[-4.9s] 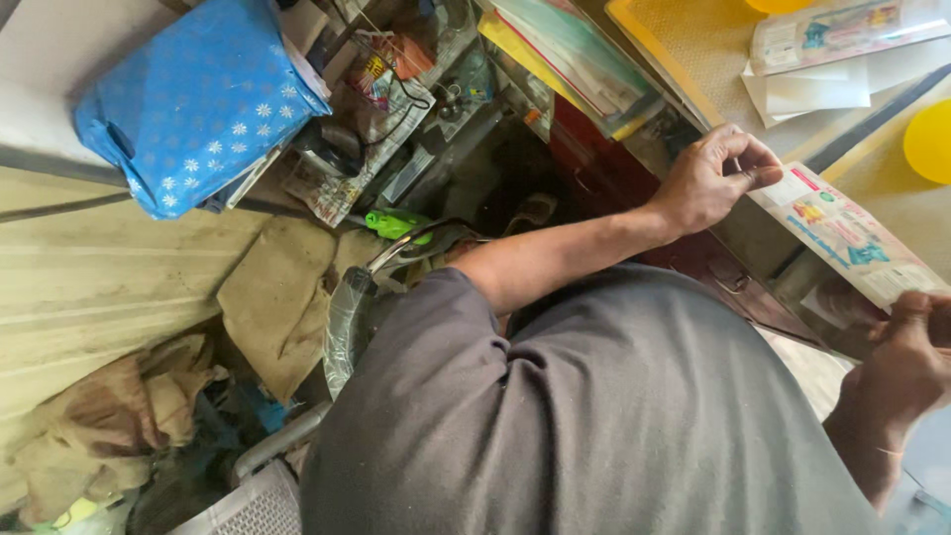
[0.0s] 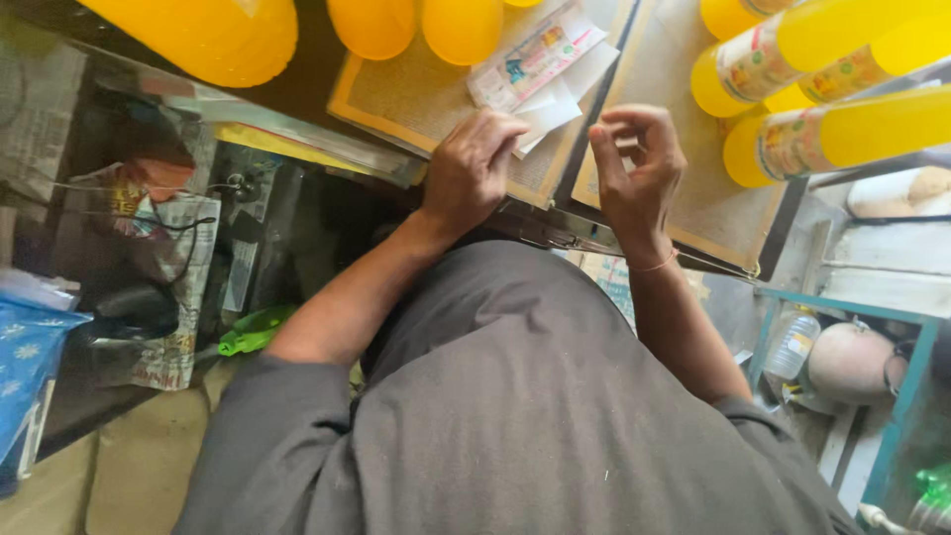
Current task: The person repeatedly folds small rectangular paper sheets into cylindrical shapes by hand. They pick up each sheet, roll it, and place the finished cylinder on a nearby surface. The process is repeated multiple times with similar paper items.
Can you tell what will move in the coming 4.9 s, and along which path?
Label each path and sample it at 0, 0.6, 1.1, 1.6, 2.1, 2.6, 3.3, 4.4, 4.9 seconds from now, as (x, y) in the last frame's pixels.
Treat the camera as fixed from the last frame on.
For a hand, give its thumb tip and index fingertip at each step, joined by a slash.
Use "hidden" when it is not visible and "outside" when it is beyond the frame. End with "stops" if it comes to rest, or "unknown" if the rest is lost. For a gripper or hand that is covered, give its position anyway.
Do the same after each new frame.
printed bottle label: (535, 59) (535, 59) (554, 69) (548, 42) (535, 62) (554, 66) (584, 133) (545, 141) (542, 140)
left hand: (516, 138)/(521, 130) (399, 177)/(393, 170) (532, 90)/(529, 84) (520, 77)/(512, 69) (531, 85)/(516, 90) (536, 78)/(535, 79) (536, 189)/(564, 169) (553, 129)/(550, 138) (551, 129)/(546, 127)

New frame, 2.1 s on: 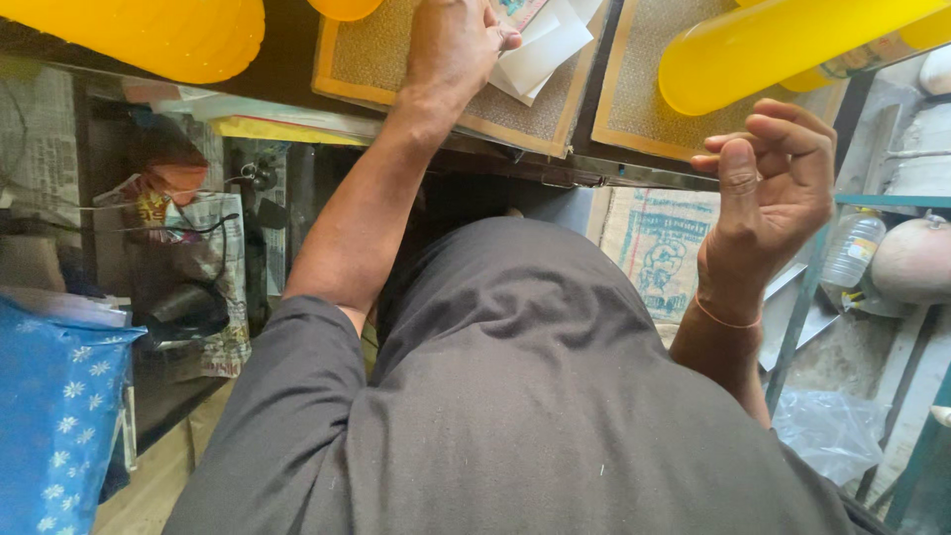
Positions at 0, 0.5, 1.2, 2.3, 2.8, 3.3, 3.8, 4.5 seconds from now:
printed bottle label: (516, 10) (539, 11) (571, 103) (530, 117) (526, 116) (525, 45) (529, 2) (549, 4)
left hand: (516, 37)/(501, 45) (521, 27)/(521, 27) (527, 167)/(558, 137) (539, 96)/(539, 104) (537, 96)/(532, 93) (544, 97)/(543, 80) (548, 101)/(549, 76) (546, 98)/(556, 94)
right hand: (736, 144)/(751, 132) (699, 150)/(710, 150) (603, 118)/(635, 88) (579, 140)/(575, 114) (562, 142)/(558, 106) (538, 115)/(550, 79) (556, 86)/(558, 72) (555, 94)/(566, 97)

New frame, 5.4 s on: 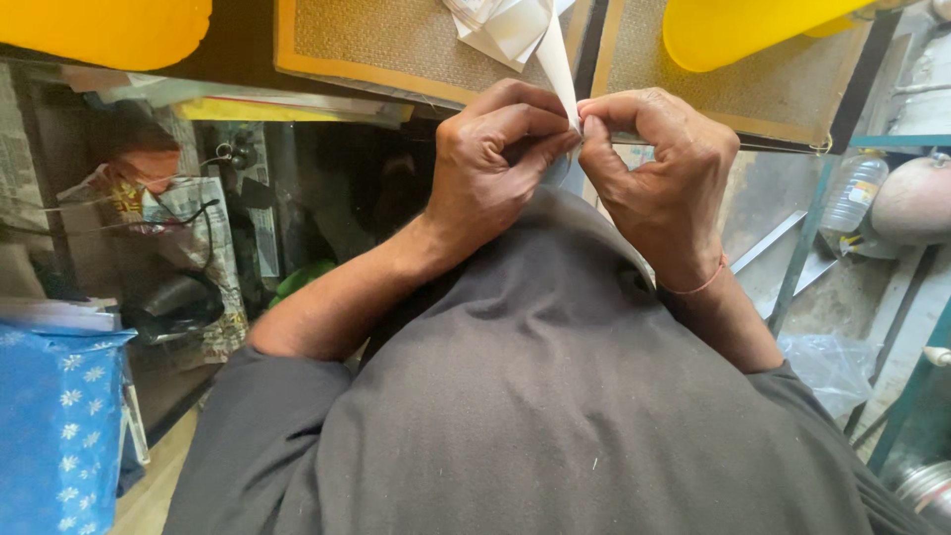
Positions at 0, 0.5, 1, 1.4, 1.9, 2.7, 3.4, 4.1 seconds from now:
printed bottle label: (559, 71) (572, 87) (570, 106) (576, 100) (583, 73) (576, 57) (533, 22) (369, 40)
white backing paper: hidden hidden hidden hidden hidden (590, 76) (563, 24) (829, 24)
left hand: (572, 134)/(568, 127) (588, 164)/(587, 154) (590, 155)/(580, 151) (596, 144)/(585, 146) (594, 133)/(584, 125) (584, 128)/(572, 122) (531, 76)/(523, 77) (329, 73)/(324, 69)
right hand: (587, 117)/(588, 116) (602, 152)/(609, 153) (602, 160)/(614, 167) (611, 151)/(618, 151) (599, 118)/(611, 107) (606, 83)/(608, 87) (623, 62)/(627, 35) (828, 39)/(803, 42)

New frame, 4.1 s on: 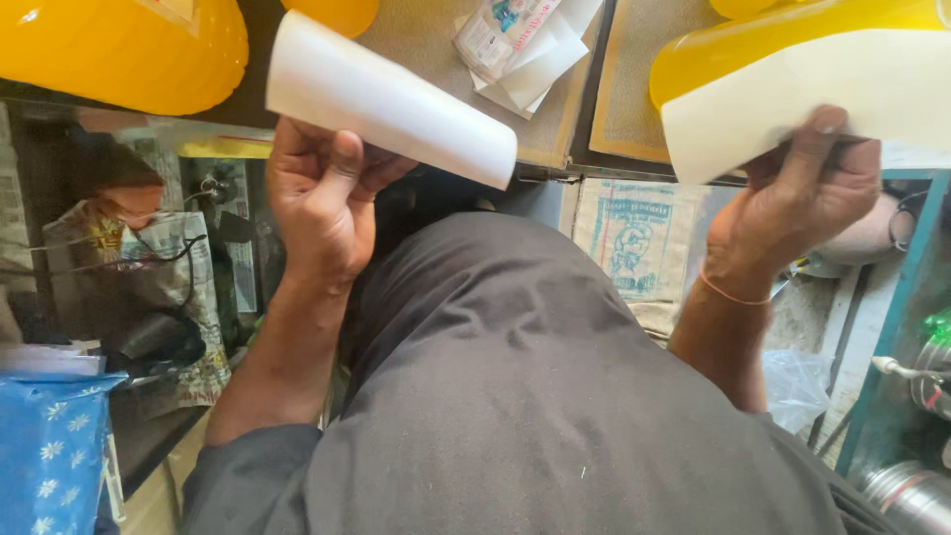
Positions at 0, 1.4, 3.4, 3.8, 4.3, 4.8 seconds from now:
bottle of yellow liquid: (780, 33) (780, 33) hidden hidden (776, 101) (864, 68)
printed bottle label: (391, 101) (436, 124) hidden hidden hidden (766, 57)
white backing paper: (810, 97) (611, 51) stops
left hand: (352, 131)/(346, 127) (389, 144)/(398, 132) unknown
right hand: (807, 106)/(784, 107) (545, 177)/(590, 158) unknown

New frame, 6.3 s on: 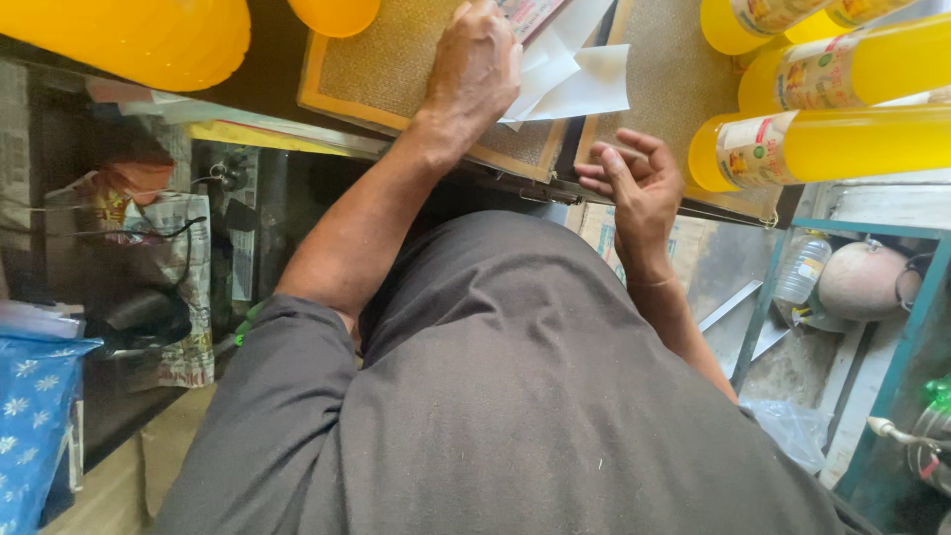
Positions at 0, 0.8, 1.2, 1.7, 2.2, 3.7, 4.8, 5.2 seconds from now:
bottle of yellow liquid: hidden hidden hidden (766, 67) (724, 72) hidden hidden hidden
printed bottle label: (528, 15) outside outside outside (558, 117) (580, 63) (621, 85) (650, 73)
white backing paper piece: hidden hidden hidden hidden hidden (610, 220) (540, 178) (536, 180)
left hand: (518, 45)/(510, 36) (517, 45)/(513, 49) (529, 47)/(515, 54) (516, 52)/(510, 17) (529, 172)/(545, 147) (540, 128)/(551, 123) (559, 154)/(575, 122) (569, 168)/(554, 136)

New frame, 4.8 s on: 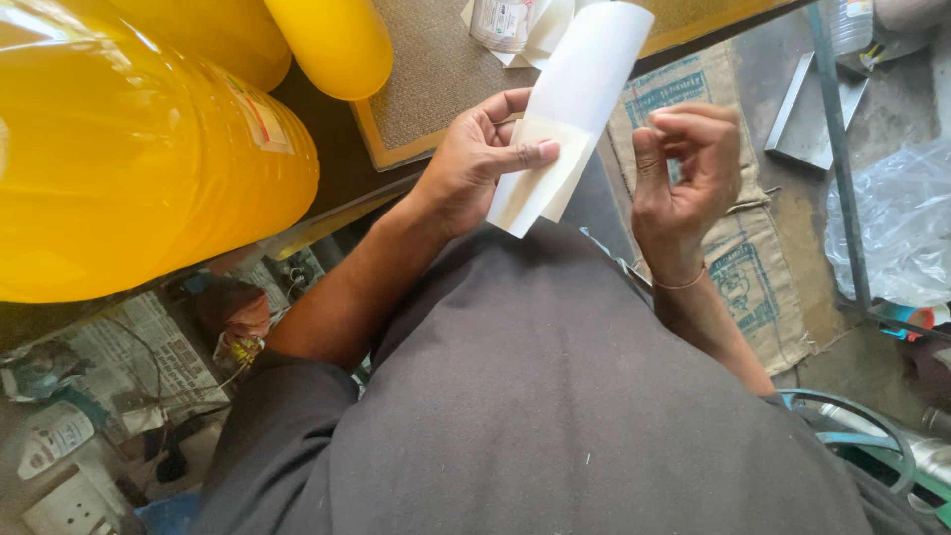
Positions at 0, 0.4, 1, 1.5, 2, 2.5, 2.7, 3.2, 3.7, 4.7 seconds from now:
printed bottle label: (576, 104) (597, 85) (631, 67) (617, 143) (614, 150) (601, 151) (600, 154) (601, 178) (595, 179) (769, 165)
white backing paper piece: (547, 175) (544, 184) (540, 145) (561, 124) (534, 210) (523, 197) (519, 201) (509, 212) (508, 212) (524, 157)
left hand: (552, 147)/(550, 97) (569, 155)/(537, 133) (572, 152)/(556, 130) (556, 133)/(543, 127) (557, 145)/(568, 117) (550, 130)/(536, 118) (550, 137)/(563, 117) (543, 142)/(567, 134) (557, 147)/(565, 146) (498, 121)/(506, 122)
right hand: (641, 129)/(660, 120) (577, 169)/(572, 158) (572, 178)/(565, 136) (627, 153)/(636, 113) (609, 155)/(610, 147) (604, 156)/(600, 150) (604, 165)/(602, 155) (609, 177)/(618, 165) (611, 181)/(625, 171) (841, 153)/(829, 164)

